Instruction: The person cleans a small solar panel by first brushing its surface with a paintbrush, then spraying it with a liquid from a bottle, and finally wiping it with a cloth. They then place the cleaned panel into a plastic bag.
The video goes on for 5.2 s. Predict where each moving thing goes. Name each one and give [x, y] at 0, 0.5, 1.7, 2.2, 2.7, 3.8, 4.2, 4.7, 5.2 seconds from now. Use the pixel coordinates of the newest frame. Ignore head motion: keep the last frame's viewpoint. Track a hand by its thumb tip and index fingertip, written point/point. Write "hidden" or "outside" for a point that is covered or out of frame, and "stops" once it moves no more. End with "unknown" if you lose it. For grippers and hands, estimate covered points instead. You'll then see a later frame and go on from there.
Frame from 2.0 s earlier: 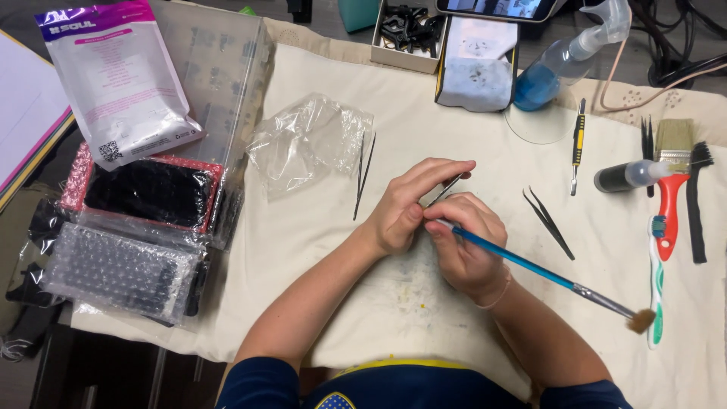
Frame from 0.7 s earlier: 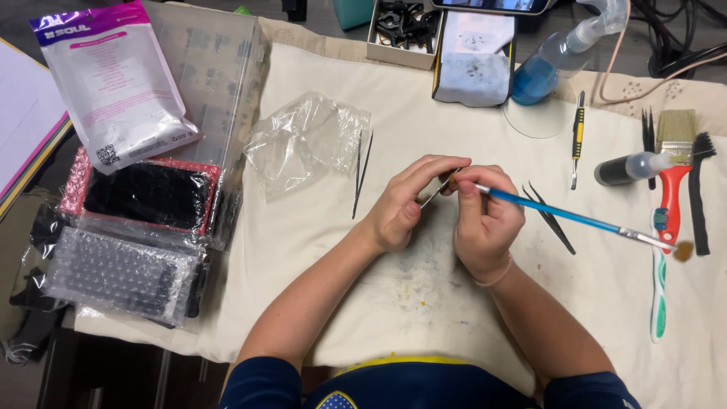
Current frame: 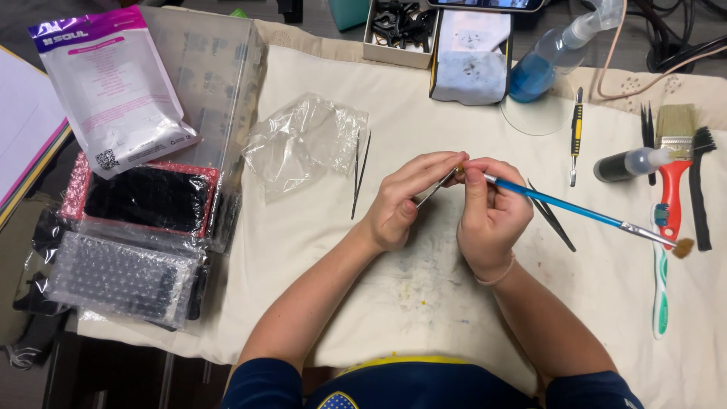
small black rectangular panel: [437, 187] [436, 189] [433, 184] [437, 188] [440, 190] [442, 187] [407, 184] [408, 189] [422, 194]
blue-handled paintbrush: [574, 209] [552, 248] [521, 277] [545, 242] [584, 201] [538, 258] [545, 143] [561, 164] [561, 164]
left hand: [406, 204]/[463, 156] [404, 206]/[459, 157] [400, 211]/[454, 150] [408, 211]/[457, 152] [415, 209]/[462, 155] [413, 208]/[460, 155] [354, 141]/[419, 122] [364, 133]/[419, 129] [387, 133]/[423, 129]
right hand: [473, 166]/[468, 165] [454, 182]/[451, 181] [412, 219]/[415, 214] [439, 200]/[436, 202] [472, 166]/[467, 169] [435, 208]/[430, 206] [517, 191]/[532, 219] [467, 47]/outside [471, 14]/outside

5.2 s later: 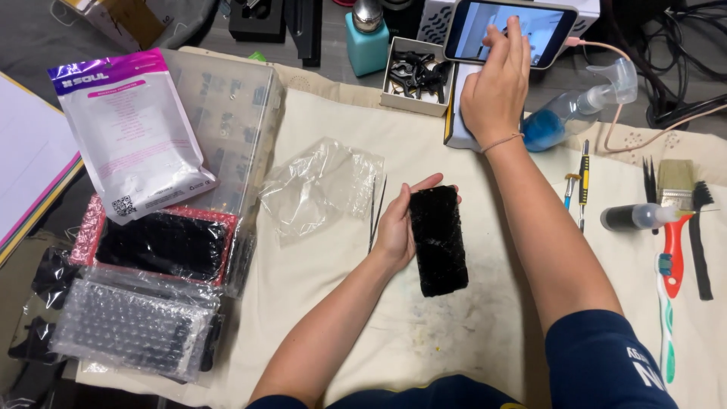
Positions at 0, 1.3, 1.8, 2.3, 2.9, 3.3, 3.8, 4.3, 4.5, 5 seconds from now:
small black rectangular panel: [438, 241] [455, 250] stops
spray bottle with blue liquid: [565, 115] [518, 365] [508, 371] [509, 380] [567, 206] [560, 187] [554, 187] stops
light blue cloth: [458, 132] [458, 132] [458, 132] [458, 132] [458, 132] [458, 132] [458, 132] [482, 118] [480, 120] [468, 268]
left hand: [407, 183]/[441, 177] [456, 334]/[434, 231] [448, 322]/[433, 233] [437, 310]/[433, 232] [449, 278]/[428, 223] [454, 284]/[432, 222] [457, 303]/[434, 223] [454, 286]/[433, 223] [453, 286]/[434, 225] [451, 310]/[433, 225]
right hand: [491, 73]/[487, 32] [512, 351]/[516, 323] [503, 357]/[498, 336] [509, 373]/[505, 368] [588, 190]/[615, 183] [577, 177]/[628, 163] [478, 179]/[470, 160] [475, 142]/[482, 137] [489, 140]/[487, 145] [487, 255]/[488, 269]

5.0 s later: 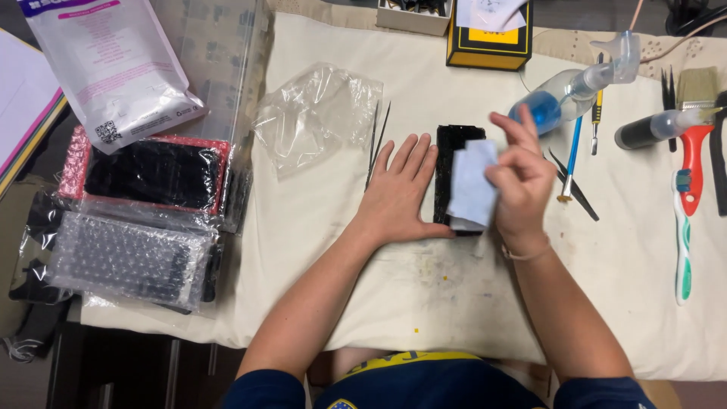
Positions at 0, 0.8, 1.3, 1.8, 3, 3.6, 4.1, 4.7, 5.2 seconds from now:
light blue cloth: [473, 184] [483, 163] [468, 148] [470, 129] [455, 146] [455, 165] [452, 194] [453, 221] [451, 201]
left hand: [456, 234]/[435, 149] [454, 245]/[436, 149] [452, 244]/[435, 149] [450, 241]/[430, 146] [432, 243]/[429, 147] [431, 240]/[435, 146] [432, 238]/[432, 144] [434, 249]/[433, 146] [446, 217]/[440, 149]
right hand: [492, 165]/[493, 180] [481, 179]/[471, 167] [468, 166]/[453, 154] [461, 148]/[456, 130] [465, 161]/[440, 159] [464, 180]/[441, 181] [474, 214]/[439, 213] [474, 232]/[439, 238] [463, 216]/[435, 217]

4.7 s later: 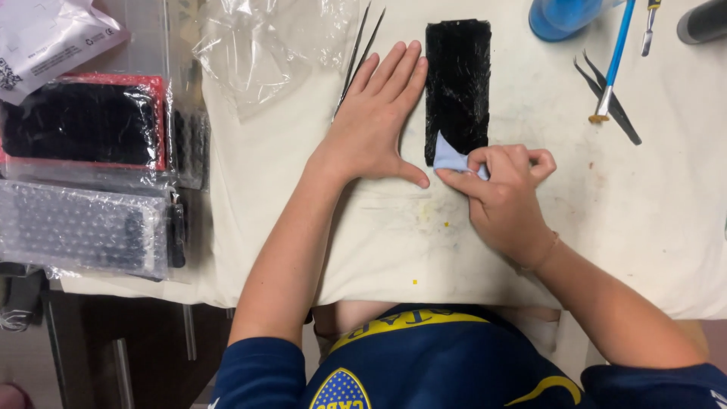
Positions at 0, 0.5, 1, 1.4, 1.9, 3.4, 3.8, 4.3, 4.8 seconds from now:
light blue cloth: [452, 157] [451, 132] [488, 114] [499, 86] [491, 9] [470, 36] [475, 108] [464, 5] [452, 112]
left hand: [431, 191]/[426, 60] [443, 152]/[435, 63] [436, 155]/[433, 60] [437, 155]/[436, 62] [433, 154]/[435, 61] [442, 155]/[426, 53] [444, 155]/[426, 53] [445, 154]/[424, 54] [445, 166]/[424, 59]
right hand: [478, 169]/[435, 179] [465, 150]/[430, 153] [518, 141]/[464, 133] [519, 116]/[472, 104] [485, 58]/[469, 28] [474, 117]/[454, 61] [482, 177]/[461, 127] [451, 84]/[441, 25] [448, 182]/[430, 124]

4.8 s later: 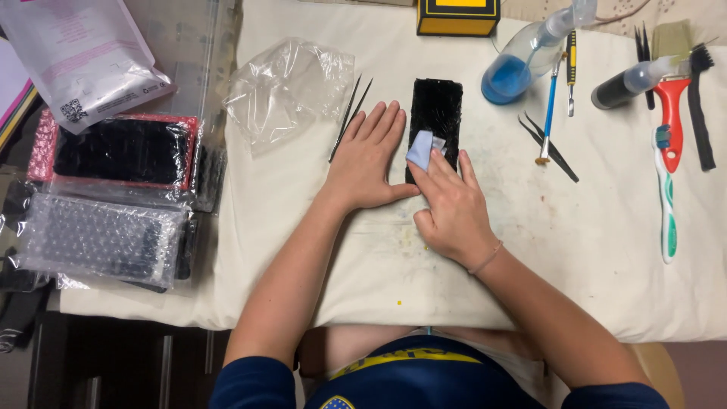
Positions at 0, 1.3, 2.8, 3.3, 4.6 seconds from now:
small black rectangular panel: [434, 130] [415, 133] [443, 135] [461, 113] [456, 165]
light blue cloth: [424, 149] [537, 199] stops
clear plastic bag: [290, 91] [290, 91] [284, 95] [293, 116] [323, 160]
left hand: [423, 197]/[403, 114] [360, 145]/[368, 116] [319, 103]/[325, 117] [316, 113]/[324, 114] [405, 170]/[405, 151]
right hand: [425, 209]/[409, 162] [522, 159]/[549, 127] [486, 139]/[473, 129] [502, 129]/[496, 112] [468, 174]/[469, 162]

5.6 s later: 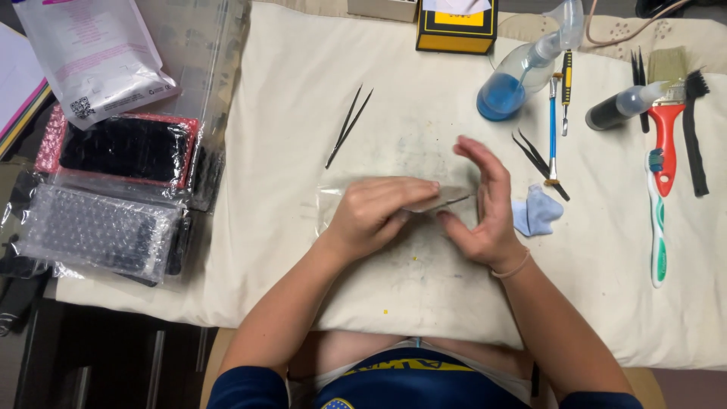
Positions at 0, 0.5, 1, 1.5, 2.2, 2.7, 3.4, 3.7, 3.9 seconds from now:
small black rectangular panel: [426, 204] [421, 98] [430, 103] [384, 88] [424, 123] [431, 125] [471, 167] [412, 184] [424, 183]
clear plastic bag: [381, 207] [411, 151] [434, 161] [415, 137] [422, 165] [422, 163] [454, 160] [419, 157] [423, 171]
left hand: [416, 199]/[439, 192] [416, 85]/[423, 72] [408, 77]/[409, 49] [343, 47]/[332, 28] [410, 92]/[418, 63] [411, 102]/[423, 69] [408, 118]/[406, 92] [389, 103]/[386, 56] [392, 105]/[382, 61]
right hand: [438, 206]/[469, 147] [462, 102]/[467, 102] [478, 99]/[489, 99] [455, 136]/[457, 131] [466, 114]/[471, 112] [476, 116]/[486, 118] [515, 158]/[527, 160] [461, 140]/[483, 151] [473, 162]/[495, 134]

